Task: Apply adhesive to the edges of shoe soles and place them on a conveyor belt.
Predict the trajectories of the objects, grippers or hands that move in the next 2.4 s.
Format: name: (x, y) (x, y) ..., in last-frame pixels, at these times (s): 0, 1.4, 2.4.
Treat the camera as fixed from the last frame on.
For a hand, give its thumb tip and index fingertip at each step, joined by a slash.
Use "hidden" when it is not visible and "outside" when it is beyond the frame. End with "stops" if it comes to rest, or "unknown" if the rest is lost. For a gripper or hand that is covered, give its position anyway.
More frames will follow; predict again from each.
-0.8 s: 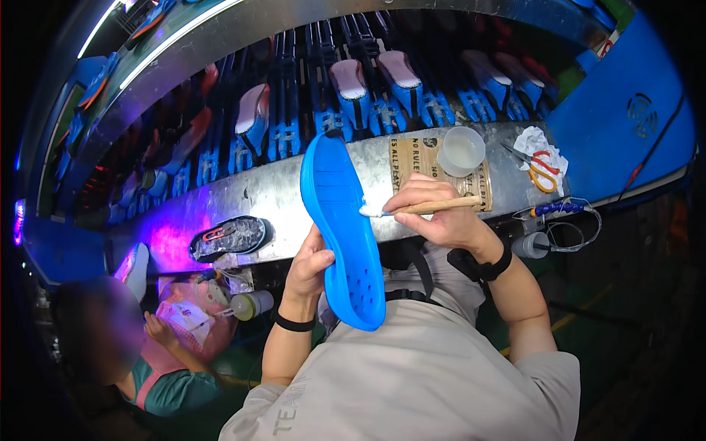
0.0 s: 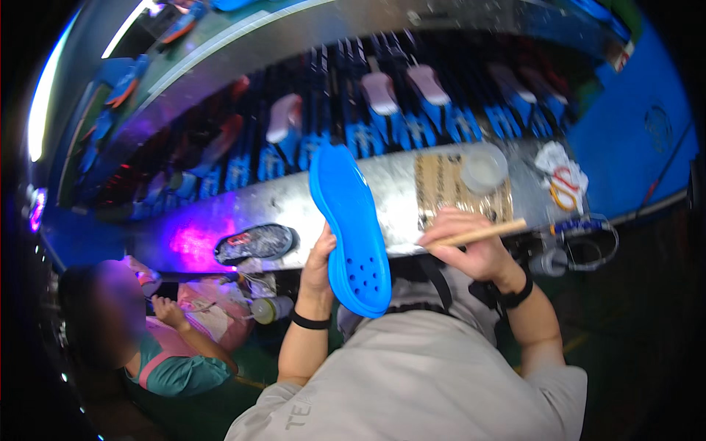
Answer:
blue shoe sole: (351, 229) (191, 27) (191, 27)
wooden-handled glue brush: (469, 236) (445, 214) (442, 203)
left hand: (335, 238)/(346, 210) (210, 52)/(199, 51) (409, 291)/(405, 290)
right hand: (434, 250)/(426, 243) (434, 211)/(430, 200) (436, 202)/(429, 189)

